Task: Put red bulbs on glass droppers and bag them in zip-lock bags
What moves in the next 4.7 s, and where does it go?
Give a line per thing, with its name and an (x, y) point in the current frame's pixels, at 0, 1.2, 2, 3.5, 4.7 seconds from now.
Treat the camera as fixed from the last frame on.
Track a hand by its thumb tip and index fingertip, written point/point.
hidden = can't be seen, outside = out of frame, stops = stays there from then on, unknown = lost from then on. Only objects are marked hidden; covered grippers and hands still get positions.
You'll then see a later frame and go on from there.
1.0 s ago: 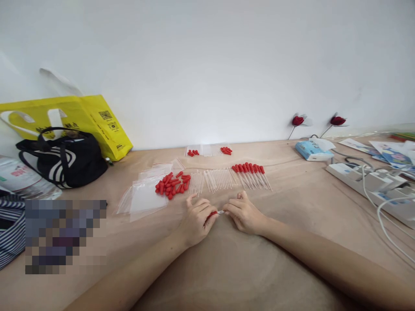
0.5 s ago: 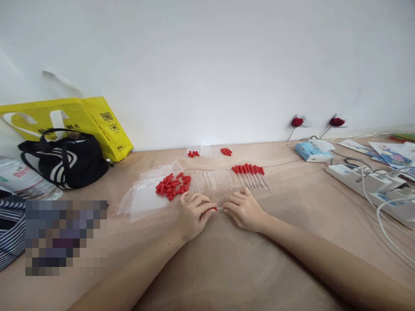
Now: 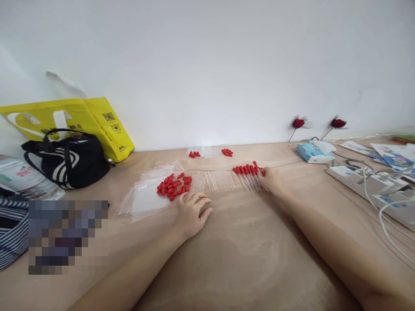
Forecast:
red rubber bulb: hidden hidden (205, 207) (206, 206) (213, 203)
clear glass dropper tube: hidden hidden (228, 205) (219, 207) (226, 205)
left hand: (209, 208)/(212, 204) (188, 188)/(187, 192) (208, 207)/(207, 209) (211, 206)/(212, 207) (211, 211)/(212, 194)
right hand: (260, 173)/(259, 178) (236, 177)/(237, 180) (237, 203)/(240, 206) (224, 212)/(222, 213) (228, 207)/(225, 207)

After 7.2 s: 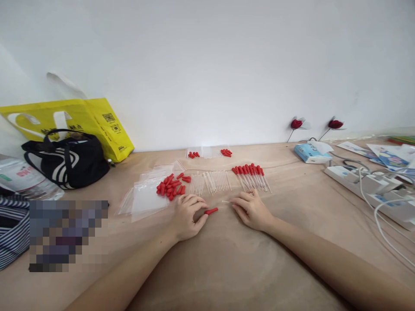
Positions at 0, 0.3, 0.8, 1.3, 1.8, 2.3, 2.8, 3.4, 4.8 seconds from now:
red rubber bulb: (211, 211) (213, 210) (212, 206) (212, 211) (214, 213) (214, 209) (231, 172) stops
clear glass dropper tube: (228, 202) (225, 208) (223, 206) (221, 212) (222, 214) (220, 208) (235, 182) hidden (236, 184)
left hand: (207, 215)/(210, 211) (215, 213)/(218, 211) (213, 208)/(216, 208) (213, 211)/(215, 214) (217, 214)/(216, 217) (214, 209)/(215, 211) (200, 200)/(198, 192) (185, 180)/(189, 181) (214, 213)/(214, 209)
right hand: (236, 206)/(230, 205) (232, 210)/(227, 210) (231, 211)/(226, 211) (232, 212)/(226, 215) (226, 213)/(224, 216) (223, 211)/(222, 213) (236, 178)/(235, 174) (231, 178)/(233, 180) (232, 208)/(229, 210)

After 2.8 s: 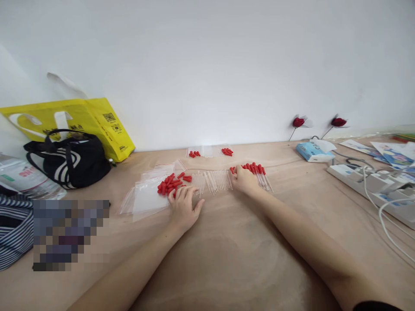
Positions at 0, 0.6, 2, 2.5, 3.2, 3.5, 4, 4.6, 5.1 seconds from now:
red rubber bulb: hidden hidden (211, 210) (211, 206) (213, 212) (213, 215) (210, 214) (234, 169) (234, 169)
clear glass dropper tube: hidden hidden (225, 205) (224, 205) (222, 211) (222, 213) (221, 212) (237, 179) hidden
left hand: (201, 200)/(199, 191) (186, 179)/(189, 180) (214, 213)/(215, 208) (212, 209)/(213, 208) (214, 212)/(215, 215) (216, 215)/(217, 218) (215, 213)/(215, 213) (208, 209)/(207, 205) (208, 209)/(208, 208)
right hand: (237, 177)/(236, 173) (232, 178)/(234, 179) (233, 208)/(230, 210) (232, 208)/(228, 209) (232, 212)/(226, 214) (230, 212)/(226, 216) (224, 212)/(224, 212) (237, 174)/(238, 174) (231, 175)/(232, 177)

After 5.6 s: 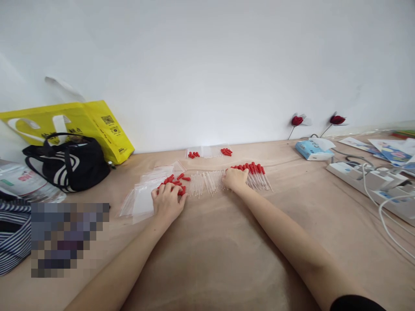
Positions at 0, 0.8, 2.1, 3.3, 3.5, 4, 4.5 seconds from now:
red rubber bulb: hidden (212, 210) (209, 211) (217, 193) (236, 171) (235, 170) hidden
clear glass dropper tube: hidden (232, 198) (221, 211) (229, 197) (241, 180) (239, 180) hidden
left hand: (185, 193)/(181, 192) (208, 212)/(209, 210) (213, 210)/(215, 212) (210, 208)/(208, 194) (207, 208)/(208, 197) (208, 209)/(208, 204) (187, 191)/(183, 189)
right hand: (227, 178)/(228, 179) (240, 202)/(234, 201) (230, 215)/(224, 215) (231, 198)/(232, 201) (239, 176)/(240, 180) (238, 175)/(240, 177) (227, 178)/(229, 181)

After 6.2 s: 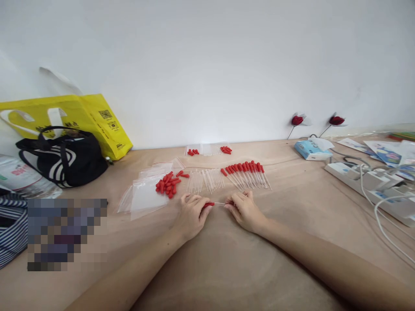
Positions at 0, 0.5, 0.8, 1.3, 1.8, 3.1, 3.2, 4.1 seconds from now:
red rubber bulb: (209, 204) (207, 206) (210, 209) (212, 214) (209, 207) hidden hidden hidden
clear glass dropper tube: (222, 204) (220, 207) (220, 209) (222, 213) (220, 206) hidden hidden hidden
left hand: (210, 206)/(212, 206) (211, 206)/(213, 207) (214, 210)/(216, 211) (217, 215)/(219, 216) (213, 208)/(214, 201) (187, 189)/(186, 187) (182, 186)/(179, 184) (188, 174)/(189, 174)
right hand: (228, 204)/(229, 207) (223, 212)/(223, 213) (226, 211)/(224, 213) (224, 211)/(223, 215) (225, 209)/(221, 208) (228, 176)/(228, 178) (226, 177)/(227, 180) (232, 201)/(234, 202)

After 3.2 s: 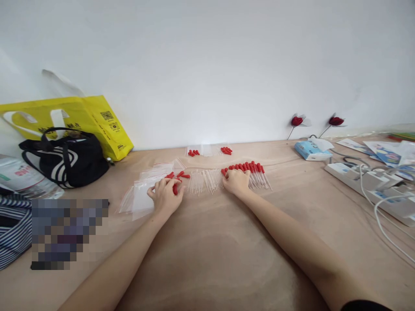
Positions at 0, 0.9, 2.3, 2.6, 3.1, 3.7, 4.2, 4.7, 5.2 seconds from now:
red rubber bulb: hidden hidden (209, 207) (210, 208) (209, 206) (210, 210) (212, 213) stops
clear glass dropper tube: hidden (224, 200) (223, 205) (223, 208) (222, 205) (221, 211) stops
left hand: (183, 186)/(180, 185) (189, 175)/(190, 175) (210, 210)/(212, 208) (213, 210)/(216, 208) (211, 209)/(213, 207) (213, 210)/(214, 212) (216, 213)/(219, 211) (216, 215)/(219, 214) (218, 216)/(220, 217)
right hand: (227, 177)/(227, 180) (233, 201)/(235, 202) (231, 207)/(226, 207) (227, 213)/(222, 212) (231, 209)/(226, 210) (230, 214)/(224, 215) stops

